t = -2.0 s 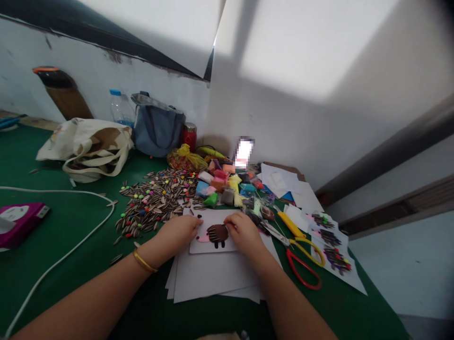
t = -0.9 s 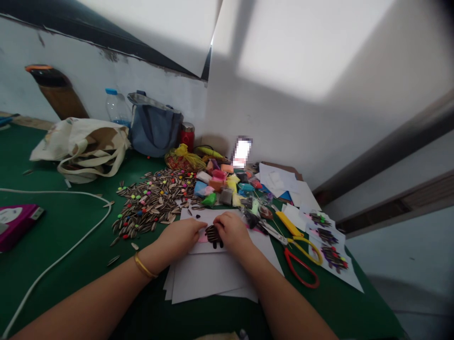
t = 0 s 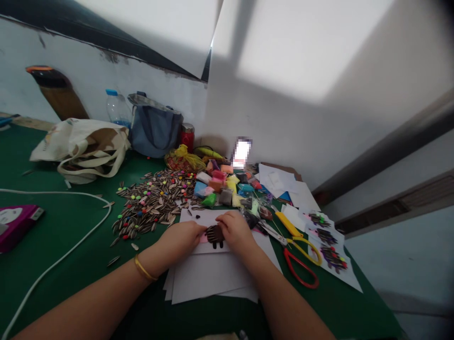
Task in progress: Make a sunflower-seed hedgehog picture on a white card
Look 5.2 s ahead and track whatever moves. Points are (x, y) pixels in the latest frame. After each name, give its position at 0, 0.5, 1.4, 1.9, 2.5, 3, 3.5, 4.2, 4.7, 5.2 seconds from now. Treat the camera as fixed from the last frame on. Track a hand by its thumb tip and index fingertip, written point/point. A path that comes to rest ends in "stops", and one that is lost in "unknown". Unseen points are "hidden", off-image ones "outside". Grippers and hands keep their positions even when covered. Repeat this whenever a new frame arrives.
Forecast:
left hand: (201, 235)/(207, 233) (203, 236)/(205, 237) (210, 222)/(213, 213) (214, 232)/(208, 239) (213, 229)/(209, 235) (209, 225)/(209, 228) (197, 228)/(202, 227) (199, 234)/(206, 232) stops
right hand: (219, 222)/(215, 221) (217, 223)/(214, 226) (207, 233)/(205, 232) (213, 231)/(206, 224) (214, 229)/(214, 226) (222, 227)/(219, 226) (220, 229)/(216, 229) stops

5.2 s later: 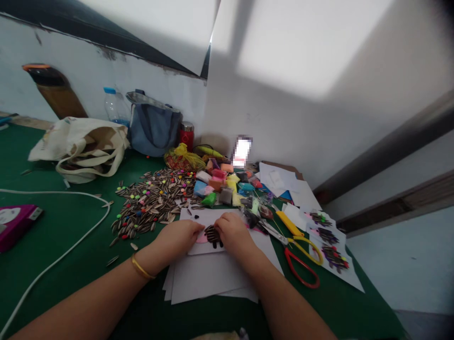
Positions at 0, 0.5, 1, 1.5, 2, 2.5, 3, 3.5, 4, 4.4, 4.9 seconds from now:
left hand: (199, 234)/(206, 232) (198, 233)/(205, 232) (199, 228)/(205, 225) (201, 210)/(209, 227) (213, 225)/(206, 231) (196, 222)/(201, 221) (198, 227)/(202, 228) (198, 227)/(202, 228) (202, 213)/(205, 220) (206, 212)/(210, 236) (214, 228)/(212, 235)
right hand: (218, 227)/(214, 229) (217, 228)/(214, 229) (233, 225)/(223, 212) (207, 235)/(200, 230) (218, 226)/(215, 231) (225, 227)/(222, 230) (221, 230)/(218, 231) (219, 231)/(217, 233) (221, 226)/(218, 225) (205, 238)/(201, 234) (214, 230)/(209, 226)

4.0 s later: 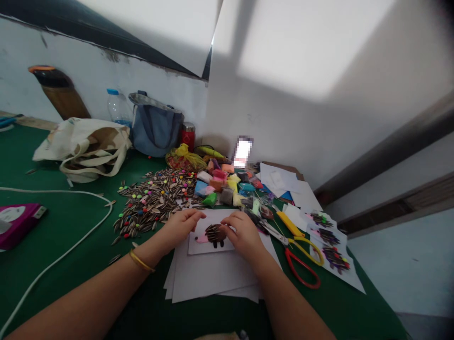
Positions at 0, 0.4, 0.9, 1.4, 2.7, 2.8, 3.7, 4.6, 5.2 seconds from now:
handful of sunflower seeds: hidden (196, 240) hidden hidden hidden hidden (192, 228) (201, 246) hidden
striped sunflower seed: hidden hidden (212, 225) hidden (217, 234) (217, 233) hidden hidden hidden
left hand: (203, 213)/(206, 219) (207, 212)/(211, 236) (215, 227)/(212, 235) (213, 228)/(211, 234) (199, 223)/(202, 223) (199, 223)/(202, 223) (198, 204)/(212, 216) (212, 220)/(212, 247) (217, 228)/(219, 234)
right hand: (221, 226)/(219, 225) (205, 237)/(201, 233) (215, 230)/(210, 226) (216, 231)/(208, 228) (222, 233)/(220, 235) (222, 233)/(220, 235) (220, 227)/(215, 227) (208, 241)/(204, 241) (213, 234)/(210, 236)

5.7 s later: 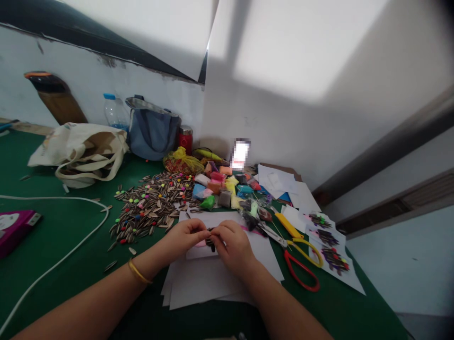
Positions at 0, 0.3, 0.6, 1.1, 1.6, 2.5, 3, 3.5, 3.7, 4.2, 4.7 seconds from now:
striped sunflower seed: (211, 230) (224, 220) (225, 221) (224, 220) (224, 219) (220, 230) (220, 234) (217, 236) (215, 236) hidden hidden
left hand: (212, 232)/(206, 237) (197, 225)/(196, 222) (190, 228)/(196, 219) (188, 226)/(194, 212) (191, 227)/(198, 223) (189, 227)/(196, 222) (189, 228)/(197, 222) (190, 227)/(197, 222) (190, 227)/(197, 222) (197, 226)/(201, 217) (205, 239)/(206, 227)
right hand: (214, 235)/(211, 238) (229, 222)/(225, 224) (229, 222)/(226, 224) (229, 222)/(226, 224) (228, 221)/(225, 224) (226, 231)/(222, 232) (226, 235)/(223, 238) (221, 235)/(220, 237) stops

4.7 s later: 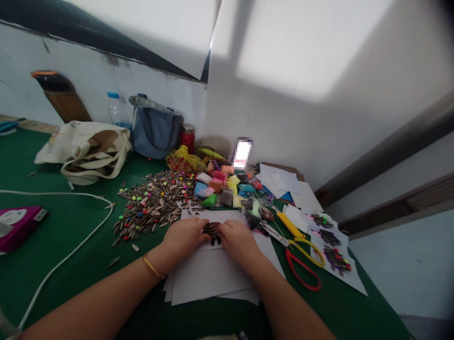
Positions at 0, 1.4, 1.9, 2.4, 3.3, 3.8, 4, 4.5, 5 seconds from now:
left hand: (207, 237)/(208, 225) (200, 208)/(217, 229) (213, 219)/(212, 239) (214, 227)/(207, 236) (193, 227)/(199, 221) stops
right hand: (221, 233)/(220, 235) (209, 239)/(203, 232) (213, 235)/(208, 233) (219, 228)/(216, 226) (227, 221)/(225, 222) (222, 223)/(218, 224) stops

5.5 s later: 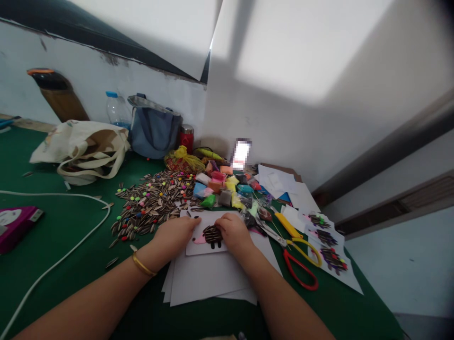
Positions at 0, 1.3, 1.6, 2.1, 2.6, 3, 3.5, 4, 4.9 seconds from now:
left hand: (192, 228)/(199, 222) (213, 225)/(220, 230) (213, 228)/(210, 235) (214, 228)/(213, 236) (197, 222)/(202, 221) (194, 227)/(198, 227) (195, 227)/(197, 228) (195, 229)/(198, 228) (216, 232)/(223, 233)
right hand: (219, 225)/(213, 226) (203, 242)/(201, 242) (218, 229)/(216, 231) (216, 230)/(210, 228) (228, 224)/(225, 226) (223, 228)/(220, 230) (221, 228)/(218, 230) (221, 228)/(218, 231) (201, 246)/(201, 249)

